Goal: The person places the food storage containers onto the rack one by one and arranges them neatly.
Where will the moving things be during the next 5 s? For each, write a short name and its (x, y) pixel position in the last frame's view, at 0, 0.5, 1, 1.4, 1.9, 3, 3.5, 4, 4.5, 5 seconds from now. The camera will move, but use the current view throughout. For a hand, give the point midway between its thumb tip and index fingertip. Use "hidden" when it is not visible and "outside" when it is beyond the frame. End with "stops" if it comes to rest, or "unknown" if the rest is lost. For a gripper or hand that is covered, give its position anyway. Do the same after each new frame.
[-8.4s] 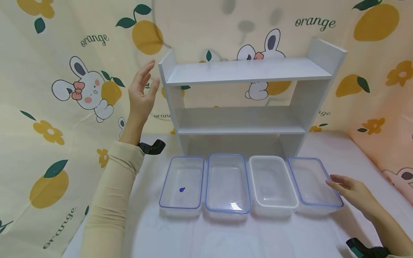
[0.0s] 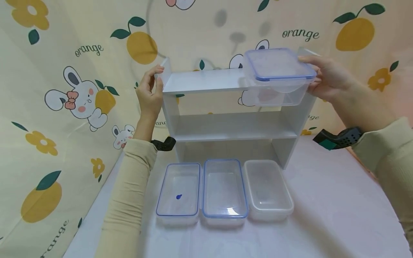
clear food container with blue-rimmed lid: hidden hidden (256, 74) (243, 72) (241, 72) (241, 71) (240, 71) (228, 71) (211, 71) (204, 71)

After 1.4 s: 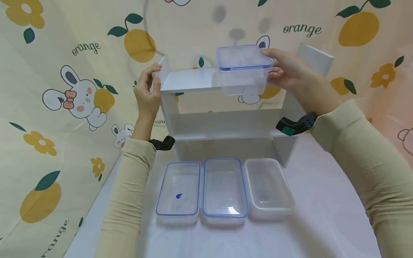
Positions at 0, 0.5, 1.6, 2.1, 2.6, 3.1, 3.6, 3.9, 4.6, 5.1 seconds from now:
clear food container with blue-rimmed lid: (243, 70) (241, 69) (241, 68) (239, 68) (227, 68) (210, 69) (203, 68) stops
right hand: (268, 50) (269, 57) (269, 68) (264, 67) (252, 69) (233, 69) (224, 71) (224, 73) (236, 117) (256, 139)

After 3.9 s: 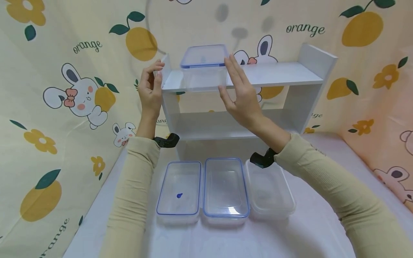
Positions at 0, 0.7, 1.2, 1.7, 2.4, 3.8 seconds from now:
right hand: (227, 73) (238, 116) (258, 140) (272, 155) (285, 170) (290, 186)

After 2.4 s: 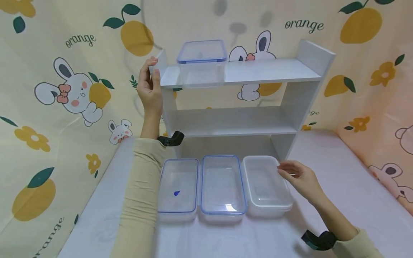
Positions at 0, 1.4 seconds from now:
right hand: (282, 167) (287, 183)

